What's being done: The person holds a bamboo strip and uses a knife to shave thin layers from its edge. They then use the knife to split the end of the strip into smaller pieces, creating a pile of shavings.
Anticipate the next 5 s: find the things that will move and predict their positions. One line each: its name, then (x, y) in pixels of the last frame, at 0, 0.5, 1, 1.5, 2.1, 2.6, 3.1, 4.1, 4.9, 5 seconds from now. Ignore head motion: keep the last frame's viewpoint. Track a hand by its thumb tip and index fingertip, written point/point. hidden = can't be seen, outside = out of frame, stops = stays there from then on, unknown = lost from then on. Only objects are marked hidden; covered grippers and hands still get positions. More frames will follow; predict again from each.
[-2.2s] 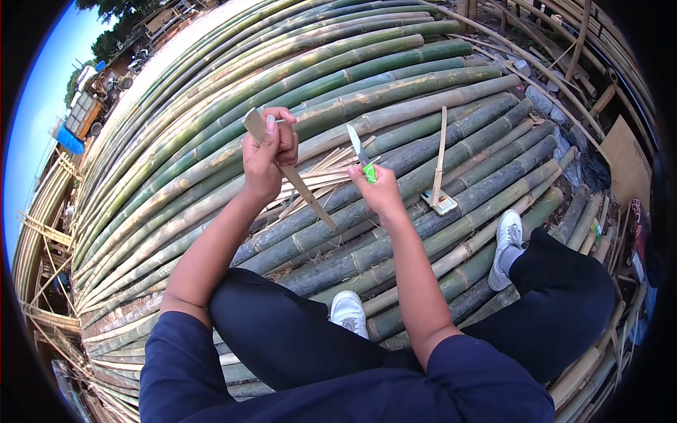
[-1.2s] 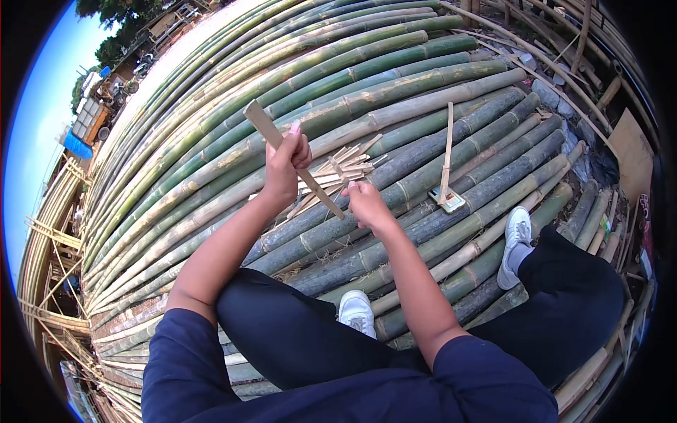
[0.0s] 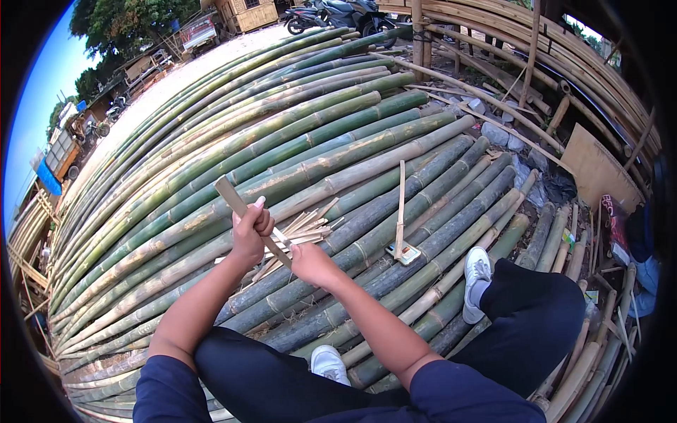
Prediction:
flat bamboo strip: (260, 229) (255, 228) (256, 221) (255, 225) (265, 229) (255, 244) (260, 281) (279, 271) (286, 275) (289, 276)
small knife with green handle: (290, 245) (292, 264) (291, 256) (312, 236) (295, 257) (290, 263) (325, 238) (289, 282) (324, 248) (325, 251)
left hand: (258, 200)/(250, 224) (251, 198)/(245, 223) (262, 196)/(253, 219) (253, 194)/(245, 220) (272, 206)/(262, 228) (229, 192)/(249, 234) (181, 254)/(220, 280) (256, 230)/(264, 259) (243, 231)/(261, 262) (249, 234)/(266, 262)
right hand: (292, 248)/(297, 262) (296, 266)/(300, 276) (292, 257)/(295, 267) (316, 236)/(320, 253) (283, 265)/(288, 261) (281, 276)/(285, 270) (314, 246)/(321, 249) (292, 285)/(293, 293) (325, 244)/(326, 260) (325, 246)/(327, 262)

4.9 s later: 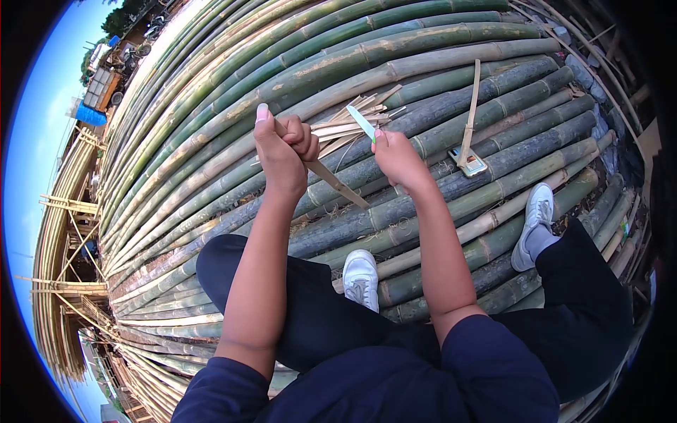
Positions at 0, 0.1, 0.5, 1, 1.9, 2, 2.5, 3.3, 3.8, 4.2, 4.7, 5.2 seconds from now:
flat bamboo strip: (315, 166) (321, 167) (304, 168) (302, 168) (296, 166) (306, 161) (299, 160) (290, 161) (295, 157) (298, 153) (295, 155) (297, 161)
small knife with green handle: (374, 136) (376, 140) (337, 182) (327, 175) (329, 180) (335, 182) (346, 202) (333, 195) (331, 190) (330, 186) (327, 189) (341, 205)
left hand: (258, 107)/(284, 148) (269, 111)/(292, 148) (245, 123)/(275, 149) (249, 118)/(272, 141) (246, 121)/(277, 138) (264, 110)/(299, 132) (253, 106)/(265, 137) (237, 108)/(254, 134) (250, 102)/(263, 133) (255, 99)/(269, 129) (253, 100)/(265, 130) (248, 102)/(260, 131)
right hand: (376, 131)/(375, 151) (377, 133)/(376, 154) (339, 183)/(341, 199) (330, 175)/(334, 190) (334, 178)/(338, 197) (339, 186)/(342, 202) (344, 202)/(347, 212) (332, 200)/(333, 208) (331, 195)/(332, 204) (329, 192)/(330, 201) (326, 196)/(326, 204) (340, 204)/(340, 214)

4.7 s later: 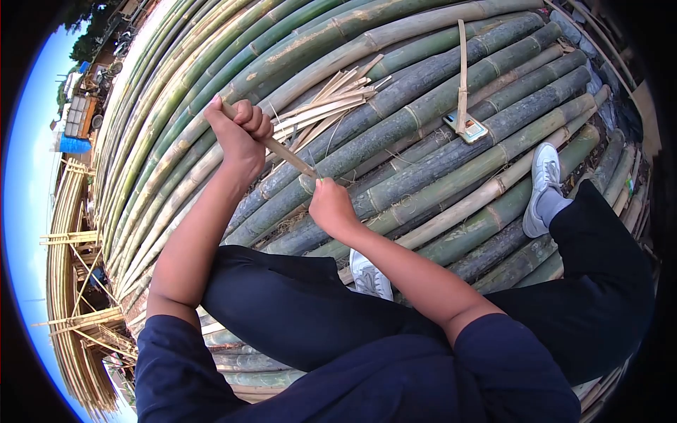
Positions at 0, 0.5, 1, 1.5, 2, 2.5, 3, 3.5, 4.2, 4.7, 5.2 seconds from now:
flat bamboo strip: (275, 147) (278, 154) (282, 157) (276, 154) (232, 136) (236, 134) (231, 140) (228, 141) (247, 124) (248, 120) (233, 118)
small knife with green handle: (318, 178) (337, 192) (337, 202) (341, 195) (358, 136) (296, 147) (282, 168) (370, 97) (330, 137) (330, 155) (305, 148)
left hand: (217, 95)/(236, 125) (212, 98)/(231, 128) (217, 92)/(235, 123) (211, 88)/(229, 122) (130, 118)/(163, 137) (126, 113)/(163, 135) (124, 114)/(160, 139) (122, 116)/(158, 140) (230, 84)/(236, 126) (241, 77)/(236, 118) (221, 78)/(219, 118)
right hand: (319, 185)/(320, 194) (335, 191)/(337, 201) (338, 201)/(342, 209) (341, 196)/(348, 209) (362, 136)/(364, 156) (301, 150)/(311, 169) (281, 177)/(289, 188) (366, 102)/(364, 122) (332, 137)/(336, 159) (330, 152)/(335, 167) (308, 156)/(314, 166)

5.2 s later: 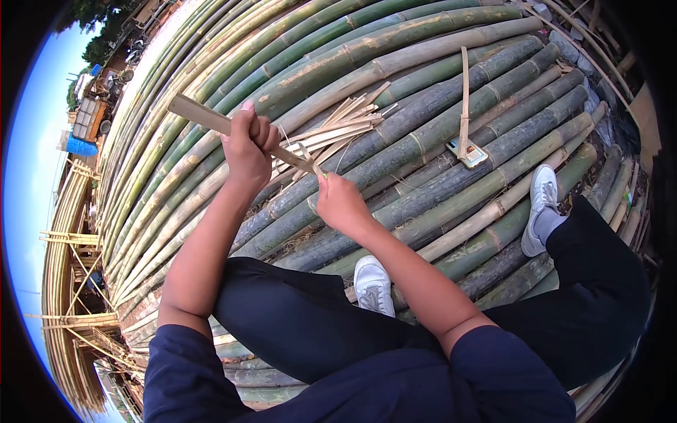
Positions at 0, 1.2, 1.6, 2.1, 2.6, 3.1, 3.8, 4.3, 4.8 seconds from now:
flat bamboo strip: (256, 140) (246, 149) (253, 147) (258, 151) (281, 153) (284, 148) (313, 163) (314, 159) (297, 169)
small knife with green handle: (317, 171) (321, 171) (317, 170) (346, 183) (343, 182) (390, 136) (360, 164) (342, 182) (340, 180)
left hand: (247, 101)/(242, 139) (240, 114)/(239, 149) (238, 113)/(237, 150) (229, 114)/(231, 147) (275, 121)/(268, 152) (264, 102)/(259, 136) (309, 125)/(305, 154) (294, 117)/(294, 135) (245, 102)/(258, 140)
right hand: (321, 179)/(325, 189) (322, 176)/(327, 193) (317, 178)/(324, 189) (342, 184)/(348, 191) (340, 188)/(344, 198) (390, 140)/(384, 153) (347, 174)/(355, 178) (332, 193)/(336, 190) (329, 189)/(332, 196)

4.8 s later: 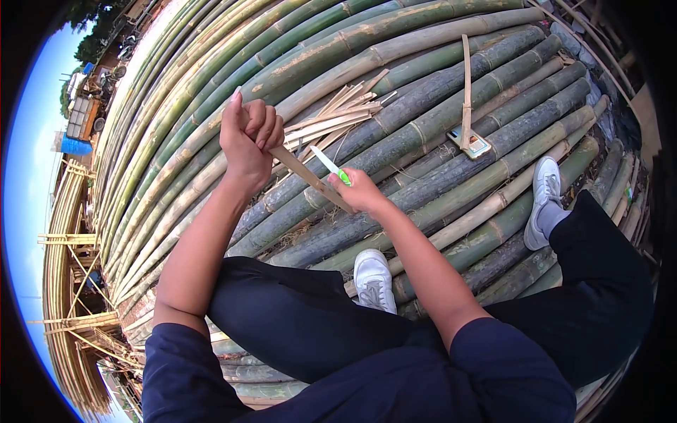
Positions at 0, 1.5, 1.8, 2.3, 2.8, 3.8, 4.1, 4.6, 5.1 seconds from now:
flat bamboo strip: (293, 163) (274, 169) (243, 160) (226, 164) (220, 167) (225, 160) stops
small knife with green handle: (338, 172) (332, 202) (346, 168) (303, 179) (319, 179) (317, 175) (322, 175) (336, 180) (334, 177)
left hand: (235, 92)/(250, 133) (224, 103)/(229, 130) (152, 110)/(163, 135) (131, 119)/(146, 147) (129, 125)/(147, 153) (139, 112)/(161, 147) stops
right hand: (327, 182)/(330, 189) (334, 204)/(339, 219) (349, 166)/(352, 185) (307, 180)/(311, 191) (318, 181)/(324, 188) (318, 178)/(323, 186) (325, 176)/(331, 184) (336, 179)/(341, 187) (337, 179)/(343, 187)

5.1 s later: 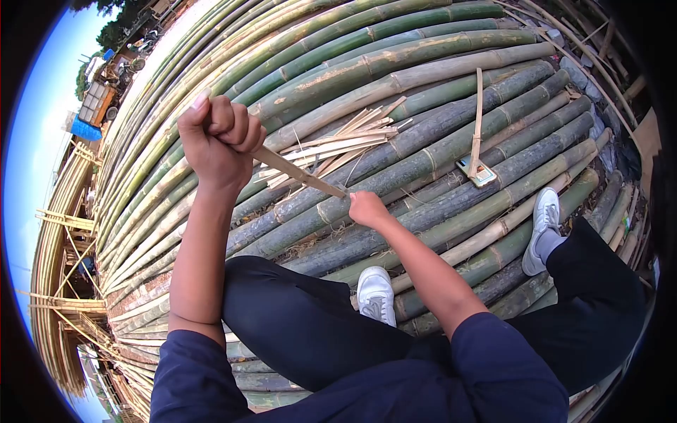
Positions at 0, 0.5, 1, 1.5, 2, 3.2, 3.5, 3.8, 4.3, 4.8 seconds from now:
flat bamboo strip: (276, 162) (271, 159) (278, 162) (260, 162) (260, 167) (272, 164) stops
small knife with green handle: (349, 194) (333, 184) (323, 199) (360, 175) (332, 199) (341, 202) (341, 204) (338, 198) (348, 203) (338, 195)
left hand: (198, 96)/(212, 135) (196, 96)/(209, 136) (224, 101)/(233, 135) (181, 103)/(193, 134) (181, 108)/(197, 141) (189, 98)/(203, 136) stops
right hand: (352, 196)/(356, 204) (335, 184)/(338, 199) (323, 203)/(327, 212) (361, 176)/(357, 191) (329, 207)/(334, 210) (340, 205)/(342, 212) stops

